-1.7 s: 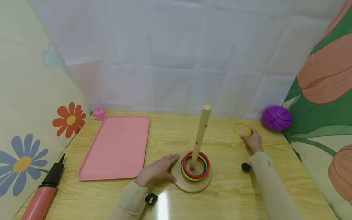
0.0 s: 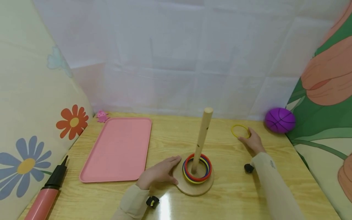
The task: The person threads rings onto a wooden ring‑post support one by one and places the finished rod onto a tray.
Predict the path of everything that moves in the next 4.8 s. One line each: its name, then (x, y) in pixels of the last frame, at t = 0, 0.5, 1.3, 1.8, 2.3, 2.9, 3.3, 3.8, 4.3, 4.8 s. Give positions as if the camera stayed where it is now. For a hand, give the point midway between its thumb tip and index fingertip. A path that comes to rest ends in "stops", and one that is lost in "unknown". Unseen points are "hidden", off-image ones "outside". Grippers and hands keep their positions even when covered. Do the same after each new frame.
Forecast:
yellow plastic ring: (240, 131) (239, 134) (235, 148) (234, 152) (235, 152) (238, 155) (237, 151) (232, 124) (232, 107) (206, 127)
right hand: (232, 131) (230, 134) (225, 147) (227, 142) (229, 146) (231, 148) (233, 140) (231, 118) (232, 105) (207, 120)

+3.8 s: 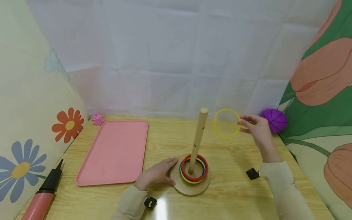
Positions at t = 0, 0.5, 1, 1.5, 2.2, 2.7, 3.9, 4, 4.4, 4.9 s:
yellow plastic ring: (227, 123) (226, 106) (202, 126) (197, 156) (196, 167) stops
right hand: (225, 118) (226, 105) (203, 119) (194, 144) (191, 155) (190, 154) (186, 150) (186, 151) (184, 152) (181, 155)

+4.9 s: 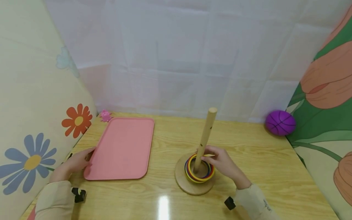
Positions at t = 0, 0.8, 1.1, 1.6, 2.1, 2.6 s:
yellow plastic ring: (201, 167) (204, 164) (208, 159) (206, 156) (202, 155) (200, 157)
wooden ring post with stacked rings: (200, 157) (204, 152) (208, 147) (206, 142) (202, 142) (200, 145)
pink tray: (123, 147) (143, 153) (152, 156) (169, 161) (182, 164) (189, 166)
left hand: (85, 154) (106, 159) (116, 163) (132, 166) (144, 171) (151, 172)
right hand: (187, 153) (191, 148) (195, 143) (193, 139) (188, 139) (186, 141)

